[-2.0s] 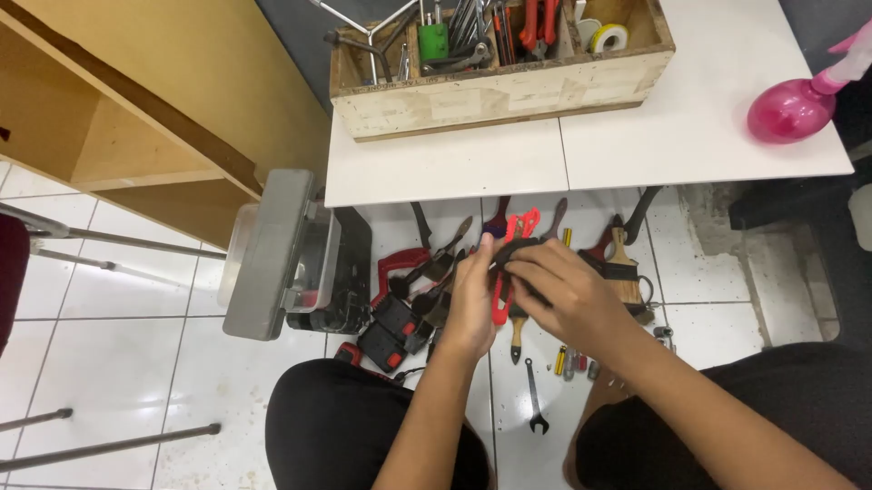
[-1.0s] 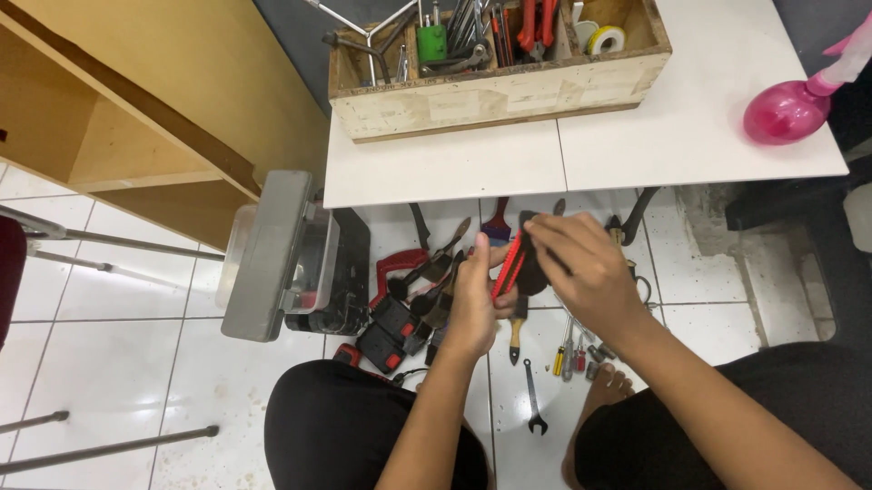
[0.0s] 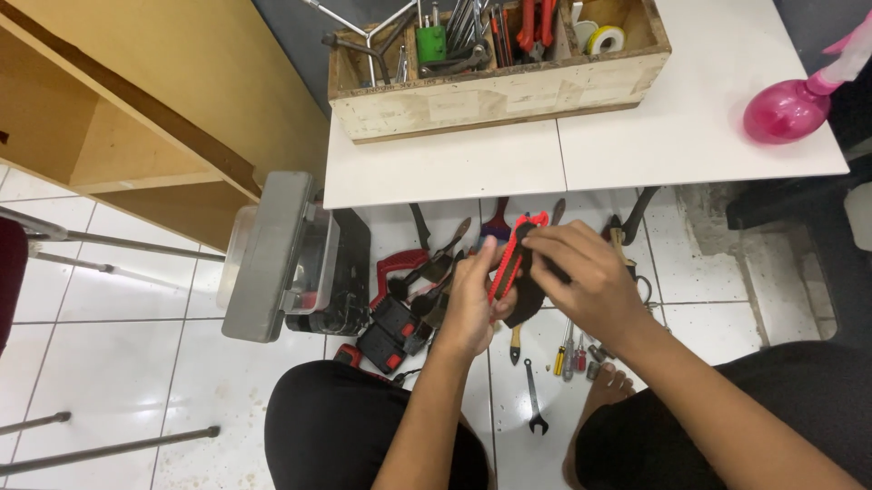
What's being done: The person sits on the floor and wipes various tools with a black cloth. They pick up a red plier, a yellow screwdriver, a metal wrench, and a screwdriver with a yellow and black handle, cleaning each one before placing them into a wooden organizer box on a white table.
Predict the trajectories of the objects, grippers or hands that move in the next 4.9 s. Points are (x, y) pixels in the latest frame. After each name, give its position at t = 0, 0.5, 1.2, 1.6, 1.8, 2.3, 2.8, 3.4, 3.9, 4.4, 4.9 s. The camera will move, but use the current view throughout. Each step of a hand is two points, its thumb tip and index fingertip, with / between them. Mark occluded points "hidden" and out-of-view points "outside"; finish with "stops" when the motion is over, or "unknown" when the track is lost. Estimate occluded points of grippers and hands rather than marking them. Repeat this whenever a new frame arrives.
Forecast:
red utility knife: (510, 259) (515, 271) (512, 262) (515, 248) (513, 267) (514, 271) (508, 267) (486, 265) (489, 268) (491, 268) (505, 273)
black cloth: (531, 275) (533, 276) (528, 292) (533, 273) (546, 265) (543, 270) (537, 285) (505, 286) (507, 313) (504, 316) (532, 284)
left hand: (489, 241)/(523, 256) (508, 248)/(523, 286) (506, 249)/(532, 244) (508, 255)/(517, 232) (514, 257)/(529, 232) (507, 246)/(536, 276) (501, 242)/(529, 279) (468, 229)/(513, 240) (469, 230)/(511, 256) (475, 229)/(520, 250) (498, 222)/(537, 244)
right hand: (528, 253)/(520, 246) (521, 271)/(515, 261) (530, 252)/(526, 248) (511, 291)/(503, 288) (540, 244)/(531, 240) (535, 253)/(528, 249) (518, 274)/(511, 269) (492, 319)/(480, 315) (495, 338)/(486, 336) (496, 339)/(485, 338) (518, 273)/(511, 270)

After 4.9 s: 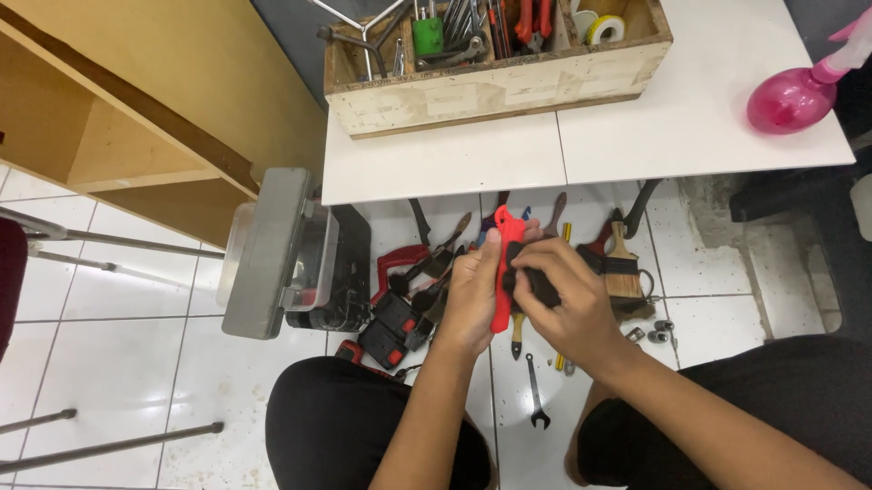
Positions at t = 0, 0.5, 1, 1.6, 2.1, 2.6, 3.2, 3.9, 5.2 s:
red utility knife: (504, 269) (503, 271) (502, 272) (508, 275) (483, 272) (500, 280) (512, 284) (490, 266) (525, 289)
black cloth: (531, 280) (531, 280) (528, 277) (537, 275) (505, 335) (516, 303) (521, 307) (517, 308) (539, 257)
left hand: (496, 218)/(536, 240) (501, 220)/(531, 252) (496, 233)/(525, 254) (509, 232)/(527, 261) (469, 232)/(495, 243) (497, 240)/(517, 230) (494, 233)/(535, 228) (474, 228)/(505, 212) (525, 251)/(548, 272)
right hand: (517, 270)/(510, 266) (519, 269)/(511, 263) (518, 261)/(511, 255) (528, 252)/(520, 248) (489, 310)/(480, 302) (494, 300)/(489, 294) (512, 289)/(502, 283) (505, 313)/(499, 309) (555, 218)/(549, 217)

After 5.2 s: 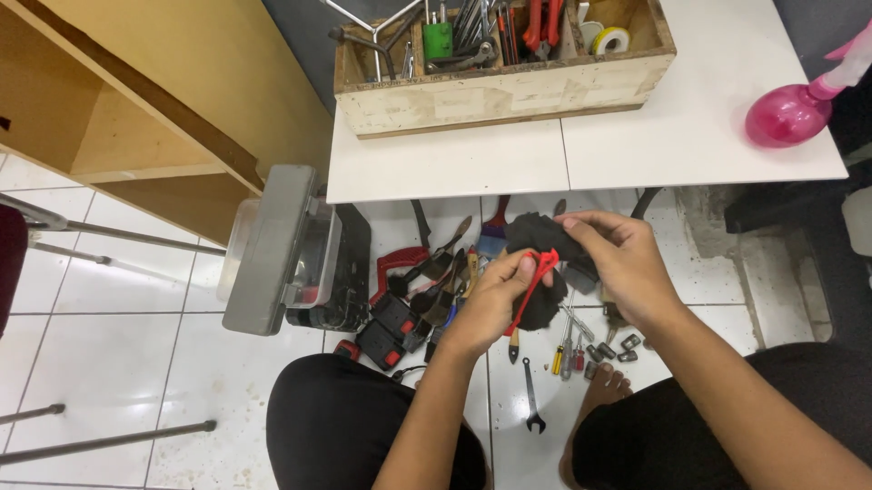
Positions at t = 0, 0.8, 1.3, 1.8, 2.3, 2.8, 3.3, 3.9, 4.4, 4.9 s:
red utility knife: (529, 290) (505, 260) (532, 231) (556, 8) outside (526, 21) (511, 36) (501, 37) (501, 37) hidden
black cloth: (542, 259) (456, 219) (464, 238) (452, 241) (461, 234) (456, 229) (471, 229) (482, 252) (478, 290) (448, 267)
left hand: (529, 252)/(551, 273) (476, 221)/(499, 224) (471, 236)/(484, 232) (447, 229)/(483, 221) (455, 227)/(496, 219) (457, 225)/(494, 219) (469, 222)/(507, 222) (485, 253)/(482, 235) (489, 284)/(486, 254) (447, 286)/(449, 273)
right hand: (560, 221)/(553, 220) (510, 290)/(504, 275) (562, 228)/(568, 217) (587, 34)/(600, 25) outside (526, 9)/outside (496, 32)/(501, 5) (510, 47)/(509, 54) (518, 265)/(519, 268) (497, 347)/(484, 339)

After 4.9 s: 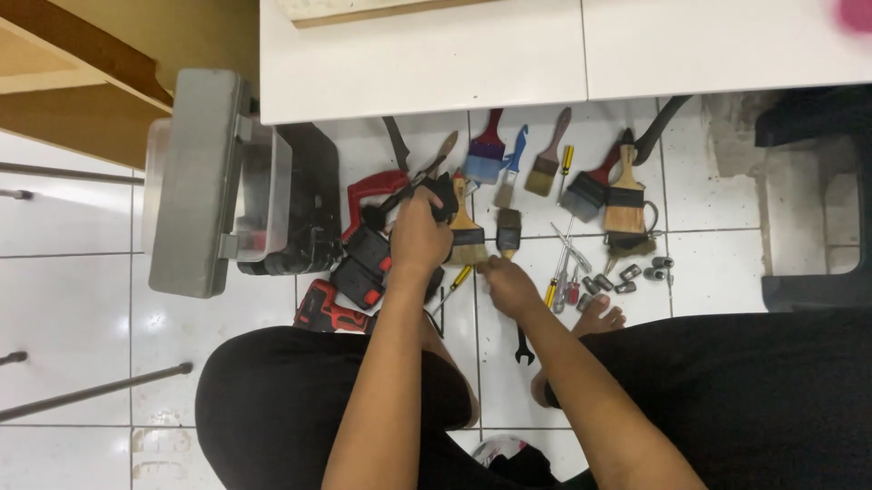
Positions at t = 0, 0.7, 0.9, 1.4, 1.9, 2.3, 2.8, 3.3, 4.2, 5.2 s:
black cloth: (436, 201) (416, 190) (422, 190) (411, 192) (415, 187) (450, 218) (407, 187) (402, 183) (399, 166) (462, 212)
yellow and black screwdriver: (459, 278) (485, 259) (516, 243) (514, 246) (510, 250) hidden hidden hidden hidden hidden
wide wooden-handled paintbrush: (465, 231) (465, 231) (465, 231) (465, 231) (463, 229) (520, 243) (527, 258) stops
small black-handled paintbrush: hidden (437, 190) (437, 190) (437, 190) (437, 190) (437, 203) (437, 217) (471, 217) (495, 216) (486, 248)
left hand: (435, 225)/(438, 209) (417, 208)/(412, 194) (419, 209)/(415, 195) (406, 202)/(398, 189) (408, 206)/(400, 191) (452, 230)/(452, 220) (397, 200)/(396, 189) (381, 208)/(391, 189) (384, 188)/(388, 174) (456, 232)/(463, 215)
right hand: (492, 282)/(478, 273) (491, 269)/(491, 266) (523, 253)/(530, 252) (500, 244)/(506, 233) (452, 238)/(474, 206) (508, 244)/(524, 221) (450, 243)/(436, 225) (469, 236)/(455, 233) (455, 237)/(449, 219) (575, 197)/(575, 208)

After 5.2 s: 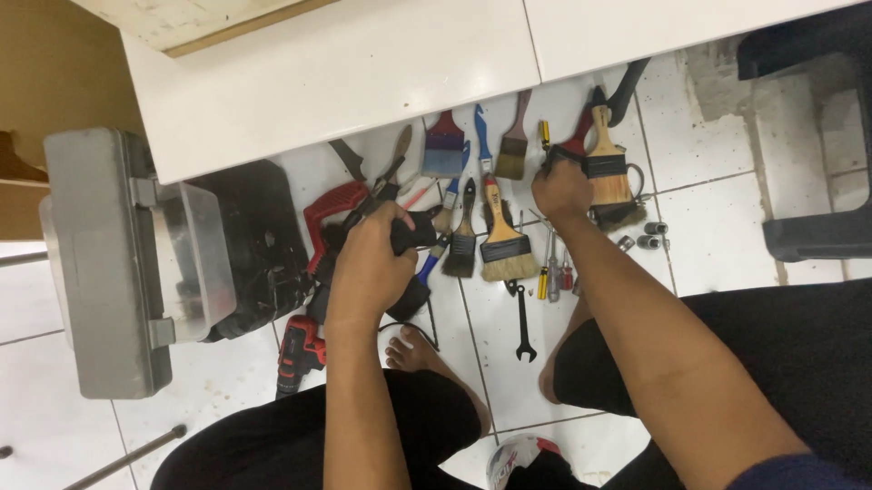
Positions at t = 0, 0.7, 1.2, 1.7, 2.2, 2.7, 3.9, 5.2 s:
black cloth: (411, 231) (524, 303) (531, 363) (521, 297) (529, 350) (533, 326) (523, 319) (524, 303)
yellow and black screwdriver: (545, 137) (514, 350) (426, 384) (415, 332) (447, 356) (481, 351) (472, 320) (361, 284)
left hand: (409, 256)/(414, 234) (551, 313)/(532, 280) (486, 333)/(521, 289) (471, 290)/(460, 186) (478, 299)/(457, 182) (457, 243)/(476, 225) (447, 230)/(463, 226) (311, 223)/(318, 217)
right hand: (546, 171)/(549, 183) (504, 294)/(549, 294) (525, 308)/(497, 260) (530, 309)/(484, 223) (480, 349)/(491, 307) (481, 342)/(503, 286) (466, 319)/(474, 240) (513, 297)/(521, 227)

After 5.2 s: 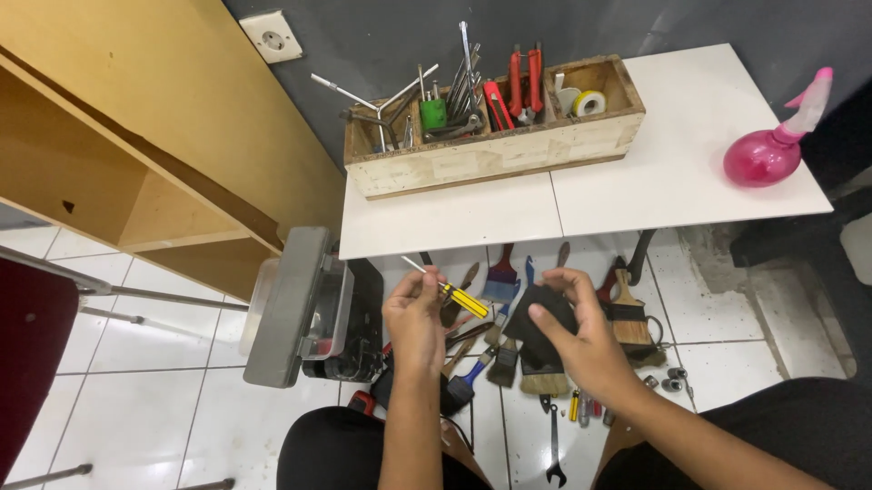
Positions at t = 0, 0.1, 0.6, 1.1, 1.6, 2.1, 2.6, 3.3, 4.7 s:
black cloth: (540, 323) (539, 313) (536, 325) (533, 315) (549, 307) (535, 314) stops
yellow and black screwdriver: (459, 297) (485, 309) (488, 302) (507, 309) (507, 309) (493, 300) (504, 308) (519, 321) (522, 330)
left hand: (434, 275)/(437, 273) (462, 282)/(468, 276) (461, 278)/(464, 276) (499, 282)/(496, 278) (482, 279)/(484, 274) (470, 279)/(474, 272) (488, 286)/(490, 279) (499, 288)/(504, 283) (507, 290)/(516, 288)
right hand: (533, 312)/(541, 286) (542, 295)/(544, 268) (519, 322)/(528, 278) (513, 324)/(520, 274) (527, 297)/(527, 272) (517, 325)/(524, 271) (517, 325)/(521, 271) (515, 321)/(520, 265) (513, 315)/(513, 272)

